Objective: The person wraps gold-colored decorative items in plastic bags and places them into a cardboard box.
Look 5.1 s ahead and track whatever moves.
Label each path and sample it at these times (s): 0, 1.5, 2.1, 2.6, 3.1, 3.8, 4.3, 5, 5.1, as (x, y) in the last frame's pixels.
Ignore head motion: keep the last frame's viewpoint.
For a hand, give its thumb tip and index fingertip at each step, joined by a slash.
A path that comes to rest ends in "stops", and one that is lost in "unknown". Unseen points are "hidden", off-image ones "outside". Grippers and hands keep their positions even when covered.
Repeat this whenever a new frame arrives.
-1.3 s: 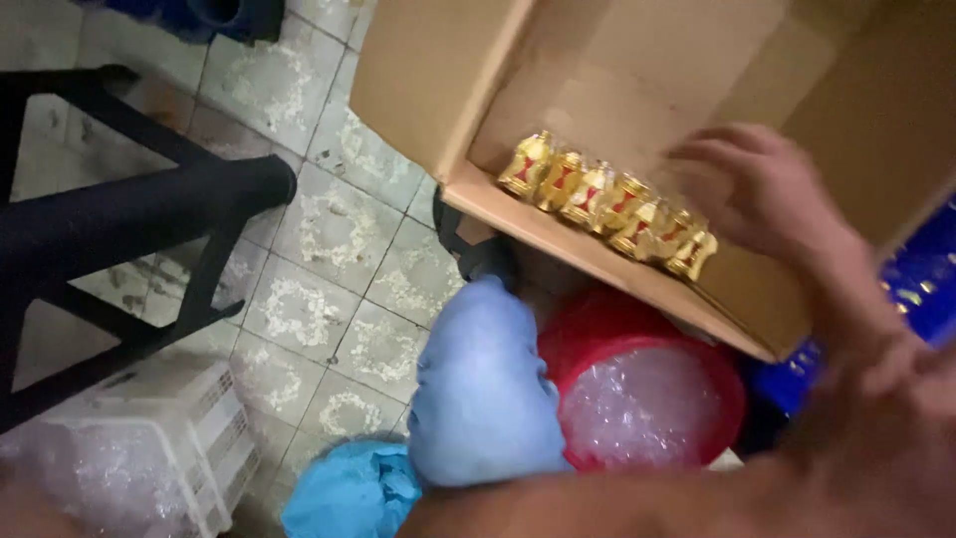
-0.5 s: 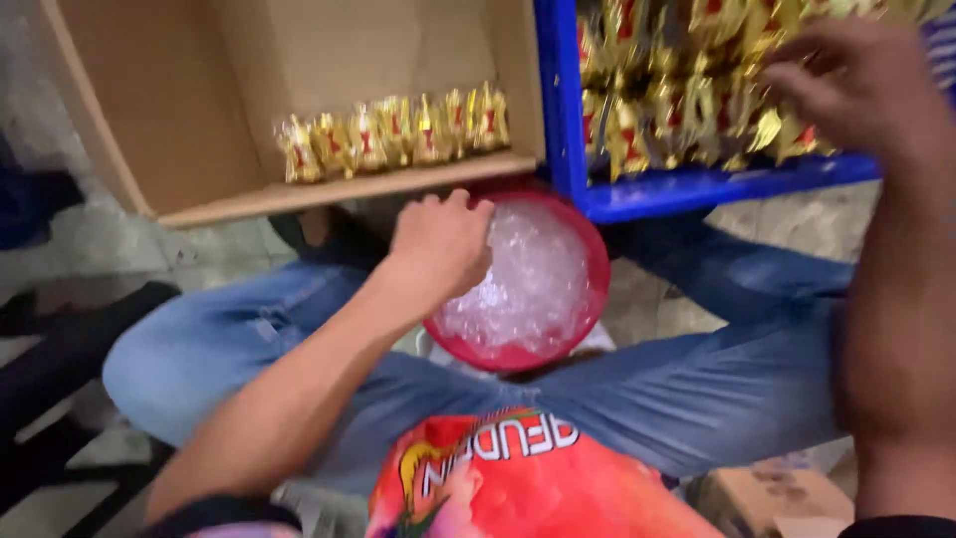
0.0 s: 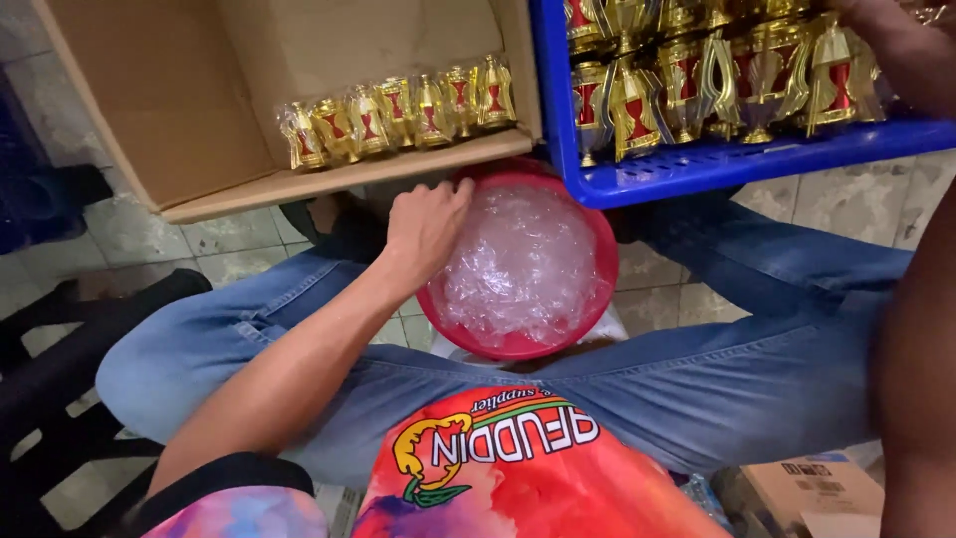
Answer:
clear plastic bag: hidden (568, 163) outside outside outside outside outside outside outside
left hand: (443, 212)/(459, 188) (481, 50)/(474, 43) outside outside outside outside outside outside outside
right hand: (855, 4)/(836, 19) (520, 85)/(517, 60) outside outside outside outside/(667, 6) outside outside outside

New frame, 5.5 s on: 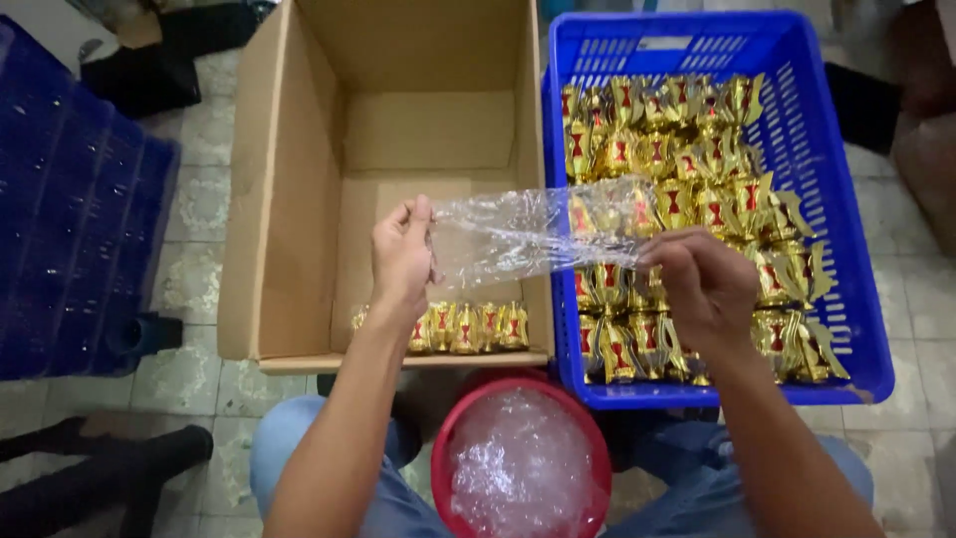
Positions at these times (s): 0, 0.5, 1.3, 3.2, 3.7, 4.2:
clear plastic bag: (538, 233) (536, 254) (544, 283) (522, 313) stops
left hand: (418, 196)/(432, 218) (428, 210)/(440, 232) (449, 212)/(457, 235) unknown
right hand: (651, 261)/(641, 253) (600, 303)/(592, 286) (630, 283)/(659, 243) (578, 285)/(573, 276) (575, 281)/(567, 270) (578, 276)/(571, 265)

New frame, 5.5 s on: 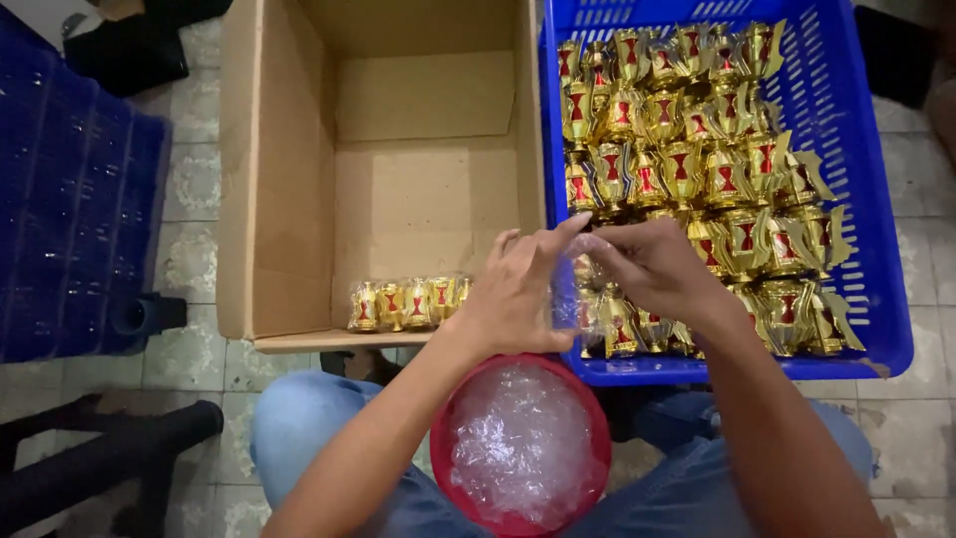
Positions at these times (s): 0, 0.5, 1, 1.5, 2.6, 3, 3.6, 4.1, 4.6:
clear plastic bag: (569, 287) (553, 290) (531, 269) (524, 256) (518, 260) (516, 264) (513, 266) (511, 273) (510, 287)
left hand: (569, 334)/(582, 216) (548, 328)/(562, 218) (524, 288)/(534, 199) (502, 281)/(510, 187) (504, 296)/(507, 198) (499, 301)/(501, 197) (497, 302)/(504, 201) (495, 318)/(509, 223) (511, 336)/(521, 246)
right hand: (591, 243)/(579, 271) (583, 237)/(579, 227) (540, 279)/(546, 269) (554, 262)/(542, 266) (534, 295)/(535, 288) (535, 309)/(542, 298) (541, 306)/(543, 304) (547, 304)/(541, 297) (546, 319)/(539, 311)

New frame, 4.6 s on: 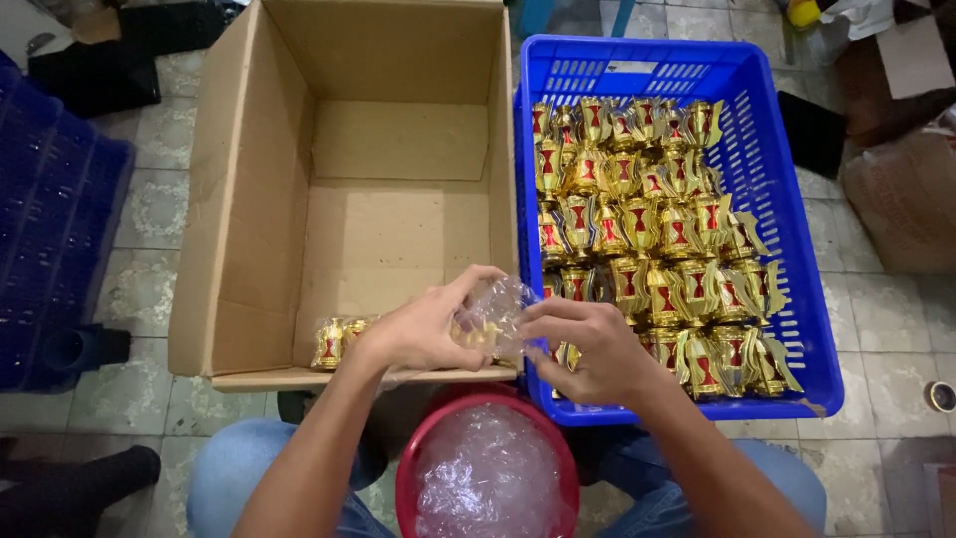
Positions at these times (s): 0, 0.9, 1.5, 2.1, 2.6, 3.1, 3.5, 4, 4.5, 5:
clear plastic bag: (491, 317) (491, 312) (490, 314) (491, 315) (503, 312) (516, 325) (521, 318) (517, 299) (507, 290) (521, 306)
left hand: (491, 365)/(503, 278) (481, 355)/(495, 278) (473, 357)/(492, 278) (469, 359)/(491, 282) (483, 345)/(502, 266) (496, 355)/(527, 267) (496, 350)/(525, 260) (494, 331)/(511, 250) (479, 323)/(499, 235) (491, 339)/(516, 246)
right hand: (526, 349)/(519, 341) (537, 347)/(527, 346) (546, 337)/(535, 342) (550, 342)/(530, 338) (550, 308)/(534, 292) (549, 297)/(541, 288) (558, 288)/(554, 281) (599, 258)/(599, 248) (660, 284)/(674, 261) (615, 285)/(635, 264)

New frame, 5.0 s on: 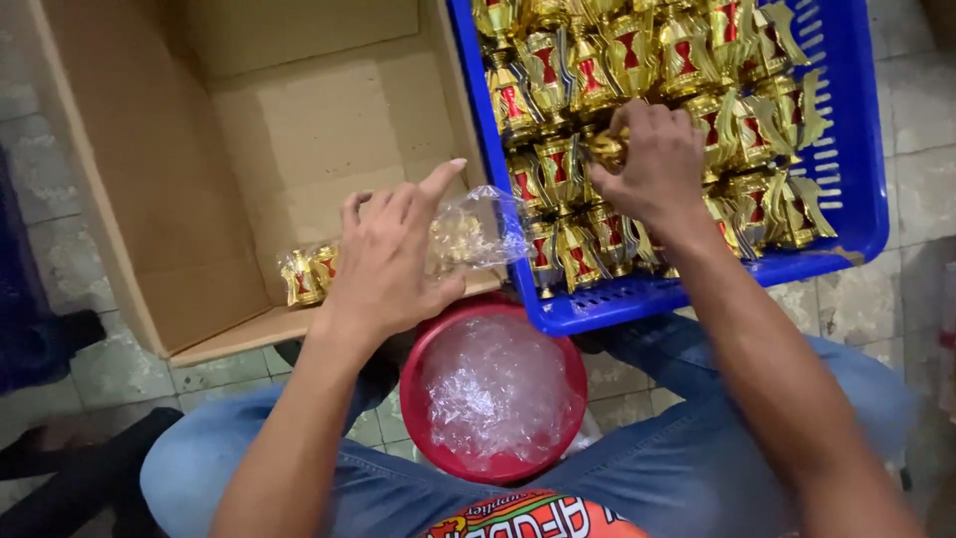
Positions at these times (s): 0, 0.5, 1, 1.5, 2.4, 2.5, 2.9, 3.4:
clear plastic bag: (478, 230) (467, 215) (463, 229) (480, 244) (475, 266) (472, 273) (462, 289) (466, 313)
small gold trophy cup with red emblem: (612, 148) (613, 197) (541, 247) (525, 243) (513, 264) (506, 263) (492, 261) (469, 267)
left hand: (454, 274)/(453, 157) (449, 252)/(442, 155) (452, 273)/(453, 168) (465, 276)/(480, 194) (519, 301)/(502, 223) (514, 295)/(504, 226) (513, 296)/(485, 185) (490, 264)/(480, 197)
right hand: (599, 164)/(620, 133) (649, 208)/(638, 138) (569, 276)/(556, 224) (563, 266)/(545, 201) (535, 275)/(509, 218) (528, 276)/(497, 210) (516, 272)/(508, 212) (550, 258)/(531, 215)

